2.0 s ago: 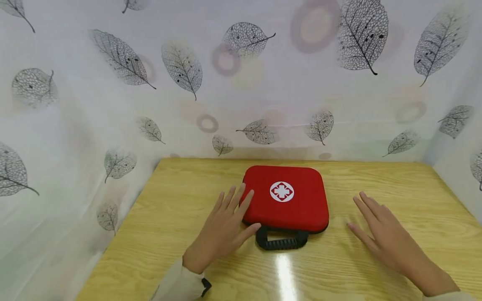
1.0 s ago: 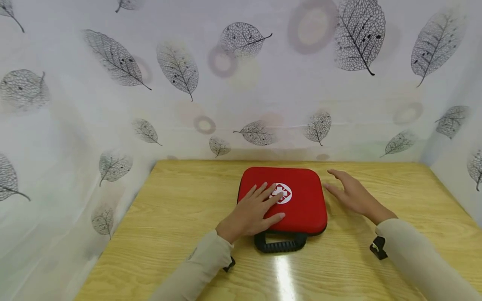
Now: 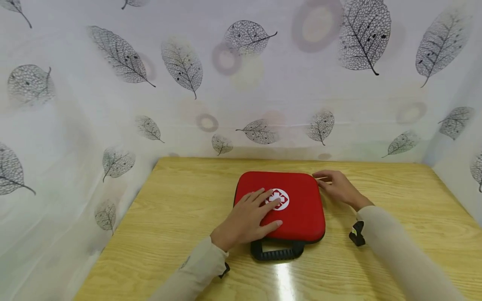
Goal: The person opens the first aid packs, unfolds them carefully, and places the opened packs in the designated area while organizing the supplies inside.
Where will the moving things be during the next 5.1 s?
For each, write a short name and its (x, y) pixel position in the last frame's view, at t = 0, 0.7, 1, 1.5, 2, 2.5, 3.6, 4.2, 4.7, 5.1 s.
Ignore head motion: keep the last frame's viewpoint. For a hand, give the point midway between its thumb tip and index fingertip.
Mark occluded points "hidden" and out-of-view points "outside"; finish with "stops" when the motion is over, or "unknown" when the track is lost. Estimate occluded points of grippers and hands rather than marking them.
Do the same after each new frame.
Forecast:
right hand: (315, 180) (311, 179) (312, 181) (315, 185) (316, 186) (317, 186) (323, 196) (327, 212) (329, 225) (331, 244)

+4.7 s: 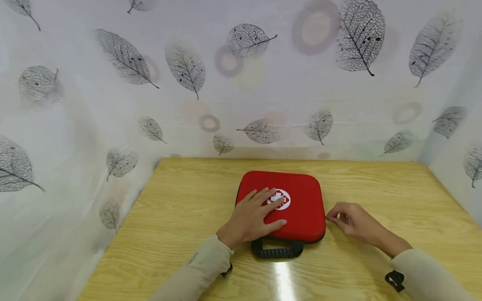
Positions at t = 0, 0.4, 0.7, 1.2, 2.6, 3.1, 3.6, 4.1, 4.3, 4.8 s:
right hand: (328, 221) (330, 239) (329, 243) (328, 225) (315, 185) (311, 182) (313, 185) (318, 190) (318, 191) (322, 201)

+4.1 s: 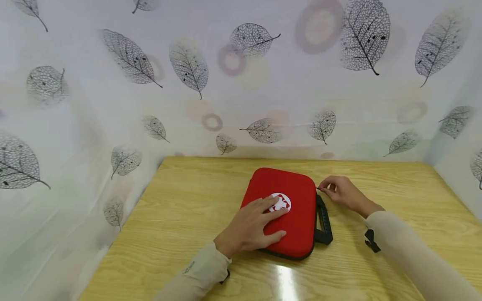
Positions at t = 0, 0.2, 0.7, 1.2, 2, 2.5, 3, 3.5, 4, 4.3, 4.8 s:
red first aid case: (279, 212) (278, 212) (280, 207) (282, 200) (282, 195) (282, 195) (282, 194) (277, 196) (273, 204) (273, 207) (274, 213)
left hand: (285, 222) (285, 222) (287, 218) (290, 209) unknown
right hand: (321, 190) (322, 192) (325, 202) (326, 203) (329, 217) (327, 228) (326, 232) (330, 217) (328, 204) (326, 198) (319, 191)

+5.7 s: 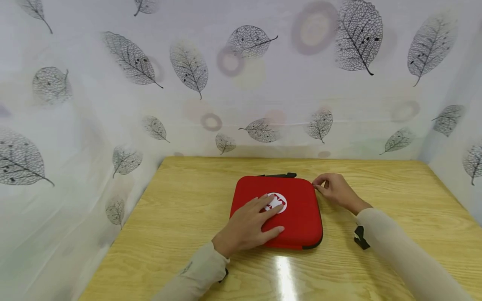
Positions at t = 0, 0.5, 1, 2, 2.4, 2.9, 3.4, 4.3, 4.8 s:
left hand: (282, 219) (283, 217) (283, 217) (283, 218) (282, 217) (282, 215) (278, 212) (286, 224) (292, 226)
right hand: (314, 187) (322, 196) (325, 211) (330, 236) (328, 244) (331, 234) (329, 207) (318, 185) (314, 182)

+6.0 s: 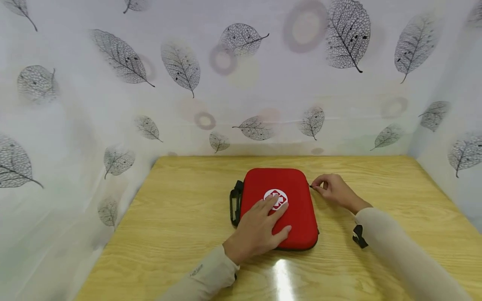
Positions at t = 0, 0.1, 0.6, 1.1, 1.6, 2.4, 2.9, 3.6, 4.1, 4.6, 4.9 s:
red first aid case: (278, 207) (278, 208) (278, 198) (276, 196) (276, 196) (275, 197) (275, 195) stops
left hand: (289, 217) (288, 216) (287, 205) (263, 204) (241, 219) (244, 217) (244, 211) (255, 201) (266, 195) (279, 194) (287, 194)
right hand: (314, 189) (313, 189) (311, 183) (310, 188) (304, 199) (303, 207) (306, 209) (306, 211) (309, 207) (304, 189) (292, 192)

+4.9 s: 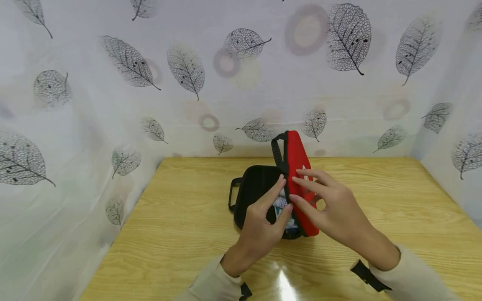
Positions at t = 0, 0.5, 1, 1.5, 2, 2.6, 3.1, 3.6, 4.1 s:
red first aid case: (279, 191) (280, 193) (289, 193) (292, 193) (294, 193) (295, 196) (294, 199) stops
left hand: (288, 193) (291, 197) (250, 195) (233, 205) (232, 206) (227, 206) stops
right hand: (293, 191) (303, 192) (330, 192) (344, 194) (362, 194) (374, 207) (375, 224) (375, 220) (331, 196)

